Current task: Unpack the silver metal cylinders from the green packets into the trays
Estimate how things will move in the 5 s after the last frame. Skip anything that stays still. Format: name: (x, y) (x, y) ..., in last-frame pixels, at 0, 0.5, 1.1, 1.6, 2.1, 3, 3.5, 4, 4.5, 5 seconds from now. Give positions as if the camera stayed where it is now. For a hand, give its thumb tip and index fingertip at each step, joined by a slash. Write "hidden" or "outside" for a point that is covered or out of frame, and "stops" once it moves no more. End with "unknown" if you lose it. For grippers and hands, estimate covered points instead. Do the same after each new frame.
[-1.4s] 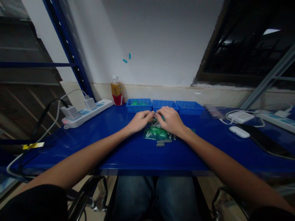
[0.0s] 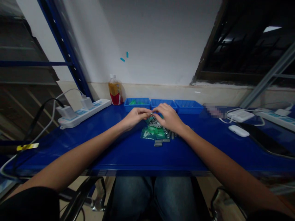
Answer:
silver metal cylinder: (152, 114) (153, 112) (182, 103) hidden hidden hidden hidden hidden hidden hidden
silver metal cylinder: hidden hidden hidden (151, 117) (153, 115) (152, 114) (158, 108) hidden hidden hidden
left hand: (151, 115)/(153, 114) (153, 114)/(152, 114) (149, 123)/(150, 123) (146, 117)/(148, 118) (151, 118)/(153, 115) (151, 117)/(153, 115) (149, 122)/(152, 121) (148, 115)/(150, 114) (150, 110)/(150, 114) (149, 112)/(151, 113)
right hand: (154, 115)/(152, 114) (154, 115)/(154, 114) (181, 104)/(181, 105) (151, 119)/(152, 116) (154, 114)/(155, 118) (153, 113)/(154, 117) (161, 108)/(159, 109) (166, 106)/(167, 104) (151, 113)/(153, 116) (151, 114)/(151, 112)

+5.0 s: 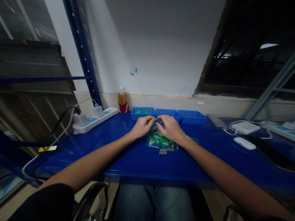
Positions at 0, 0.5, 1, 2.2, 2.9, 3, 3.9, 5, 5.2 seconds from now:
silver metal cylinder: (156, 119) (158, 121) (156, 119) hidden (158, 121) (158, 121) (187, 112) hidden hidden
left hand: (155, 120)/(157, 121) (157, 125)/(159, 121) (155, 120)/(154, 123) (158, 119)/(156, 121) (159, 123)/(160, 121) (158, 123)/(159, 121) (156, 131)/(157, 129) (157, 126)/(154, 121) (158, 127)/(157, 121)
right hand: (157, 123)/(157, 121) (159, 121)/(160, 124) (158, 122)/(156, 118) (155, 122)/(157, 124) (160, 122)/(160, 124) (160, 121)/(160, 124) (186, 112)/(187, 115) (158, 127)/(156, 127) (158, 123)/(158, 124)

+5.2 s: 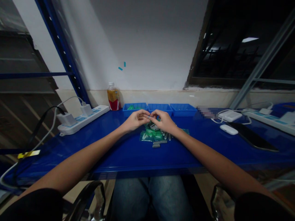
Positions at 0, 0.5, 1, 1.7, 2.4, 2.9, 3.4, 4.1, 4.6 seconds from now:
silver metal cylinder: (150, 117) (150, 116) (178, 105) hidden hidden hidden hidden hidden hidden
silver metal cylinder: hidden hidden hidden (150, 117) (176, 107) hidden hidden hidden hidden
left hand: (150, 122)/(149, 116) (150, 116)/(150, 121) (149, 126)/(150, 125) (149, 117)/(150, 121) (150, 121)/(151, 120) (154, 116)/(153, 115) (151, 113)/(154, 113) (154, 118)/(154, 113) (153, 112)/(154, 114)
right hand: (150, 118)/(151, 119) (151, 118)/(149, 118) (178, 106)/(178, 106) (151, 120)/(151, 118) (173, 107)/(176, 109) (153, 117)/(151, 115) (156, 112)/(156, 114) (156, 114)/(157, 117) (156, 114)/(155, 111)

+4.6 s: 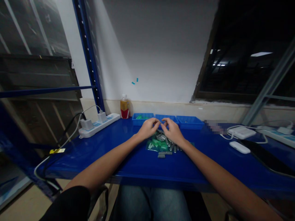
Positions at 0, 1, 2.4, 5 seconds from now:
right hand: (162, 125)/(161, 122) (162, 125)/(160, 121) (161, 129)/(160, 127) (161, 123)/(164, 130)

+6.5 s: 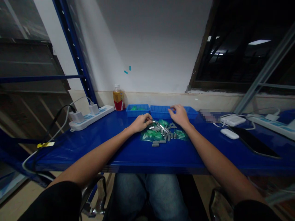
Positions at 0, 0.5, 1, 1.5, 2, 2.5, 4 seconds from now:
silver metal cylinder: hidden hidden hidden (156, 119) (153, 115) (168, 110) hidden
left hand: (152, 122)/(152, 121) (152, 117)/(152, 116) (148, 124)/(151, 124) (153, 123)/(156, 118) (152, 113)/(151, 121) (150, 129)/(150, 129) (151, 118)/(150, 122)
right hand: (169, 111)/(169, 110) (154, 117)/(153, 119) (160, 126)/(158, 123) (155, 122)/(156, 116) (153, 118)/(152, 116) (168, 110)/(169, 110) (153, 118)/(153, 120)

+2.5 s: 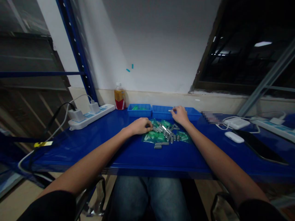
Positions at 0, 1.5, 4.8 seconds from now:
left hand: (152, 130)/(152, 130) (153, 119)/(152, 123) (149, 126)/(152, 127)
right hand: (170, 111)/(171, 111) (155, 119)/(155, 121) unknown

